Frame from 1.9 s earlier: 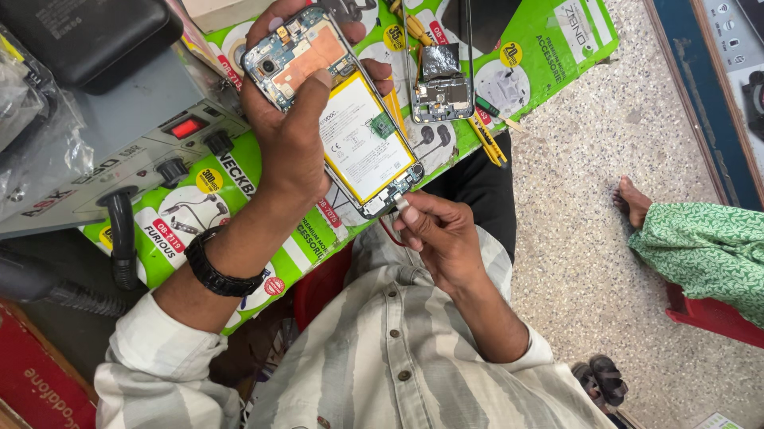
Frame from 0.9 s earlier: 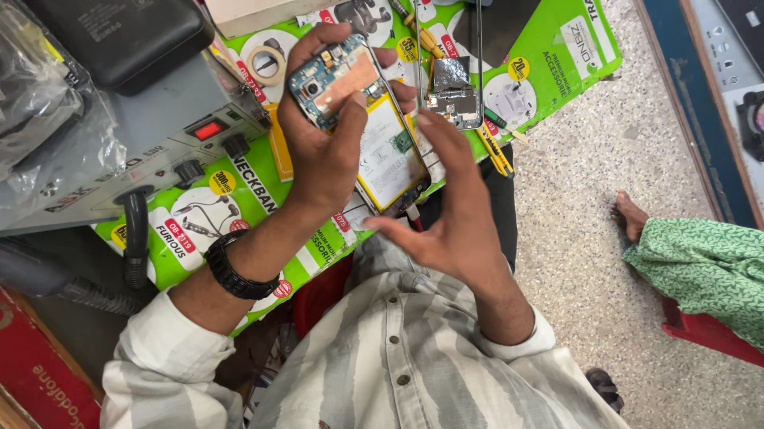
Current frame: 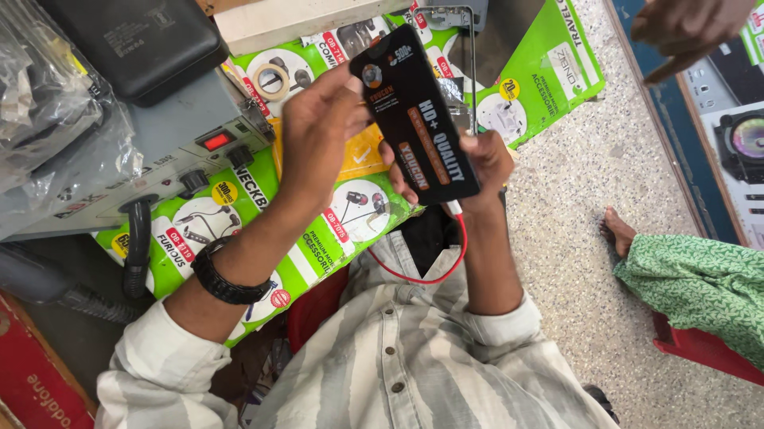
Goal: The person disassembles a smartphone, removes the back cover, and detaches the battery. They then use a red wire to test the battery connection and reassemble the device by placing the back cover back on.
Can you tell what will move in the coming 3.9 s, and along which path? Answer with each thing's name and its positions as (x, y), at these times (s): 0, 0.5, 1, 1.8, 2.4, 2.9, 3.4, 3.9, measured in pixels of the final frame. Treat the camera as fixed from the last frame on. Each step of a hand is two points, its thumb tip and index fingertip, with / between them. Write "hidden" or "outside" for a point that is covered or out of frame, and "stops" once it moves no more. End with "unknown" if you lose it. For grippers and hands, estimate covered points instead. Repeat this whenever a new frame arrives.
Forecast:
opened smartphone with exposed battery: (415, 116) (398, 116) (398, 122) (358, 139) (371, 144) stops
red charging cable with white plug: (436, 280) (407, 252) (403, 245) (391, 246) (395, 253) (389, 256) stops
left hand: (358, 80)/(372, 70) (334, 59)/(365, 65) (339, 62)/(362, 77) (366, 79)/(342, 98) (374, 86)/(349, 101) (376, 91)/(350, 104) stops
right hand: (465, 140)/(389, 117) (454, 138)/(376, 123) (454, 144)/(374, 123) (412, 149)/(346, 153) (402, 120)/(367, 130) (402, 136)/(356, 142) (406, 117)/(355, 147) (410, 119)/(355, 142)

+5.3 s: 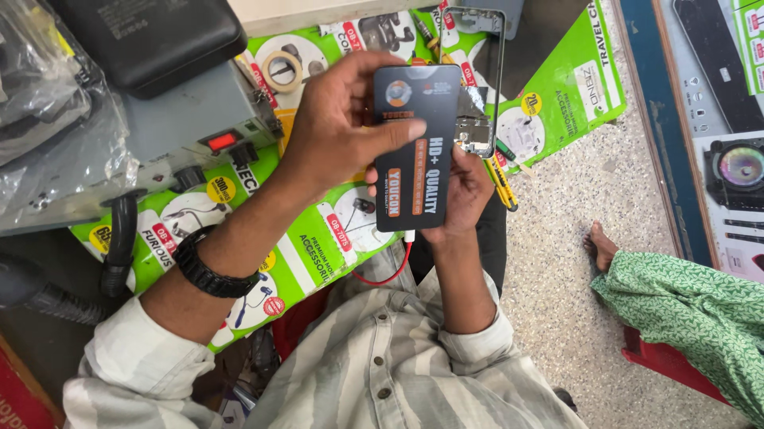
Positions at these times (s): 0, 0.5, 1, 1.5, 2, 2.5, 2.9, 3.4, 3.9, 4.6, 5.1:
opened smartphone with exposed battery: (415, 148) (417, 146) (417, 146) (415, 145) (415, 146) (413, 146) (394, 138) (378, 140) (374, 136) (377, 140) (400, 161)
red charging cable with white plug: (392, 278) (393, 278) (393, 277) (394, 277) (394, 278) (394, 278) (396, 273) (367, 294) (374, 296) (388, 305) (368, 291)
left hand: (414, 124)/(401, 75) (408, 131)/(414, 84) (407, 131)/(414, 81) (405, 128)/(411, 83) (404, 128)/(407, 84) (403, 129)/(407, 84) (396, 102)/(382, 46) (313, 50)/(426, 53) (300, 51)/(421, 51) (304, 55)/(427, 76) (349, 80)/(456, 106)
right hand: (459, 147)/(396, 133) (462, 146)/(401, 130) (461, 146)/(399, 130) (459, 145)/(398, 131) (458, 144)/(399, 131) (457, 145)/(397, 133) (410, 156)/(398, 116) (480, 286)/(490, 266) (476, 292)/(486, 277) (494, 296)/(509, 285) (465, 197)/(486, 183)

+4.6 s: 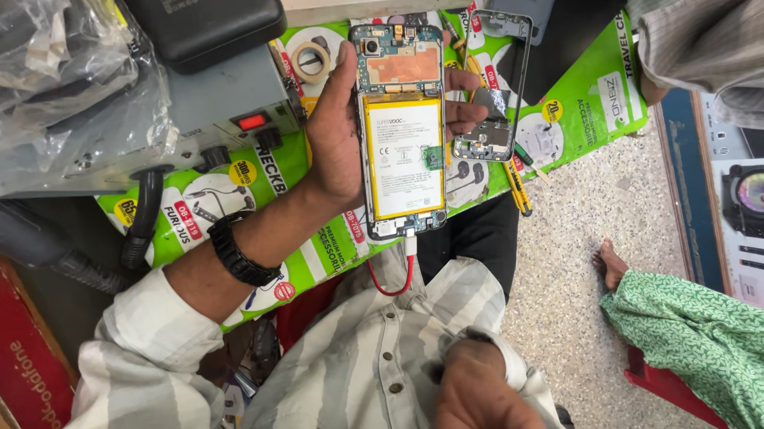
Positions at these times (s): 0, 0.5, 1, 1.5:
opened smartphone with exposed battery: (400, 131) (421, 151) (426, 156) (425, 158)
red charging cable with white plug: (400, 292) (382, 277) stops
left hand: (337, 45)/(452, 72) (378, 70)/(479, 102) (391, 81)/(473, 108) (394, 85)/(473, 116)
right hand: (504, 298)/(520, 289) (482, 192)/(504, 179) (464, 150)/(474, 137) (456, 151)/(469, 134)

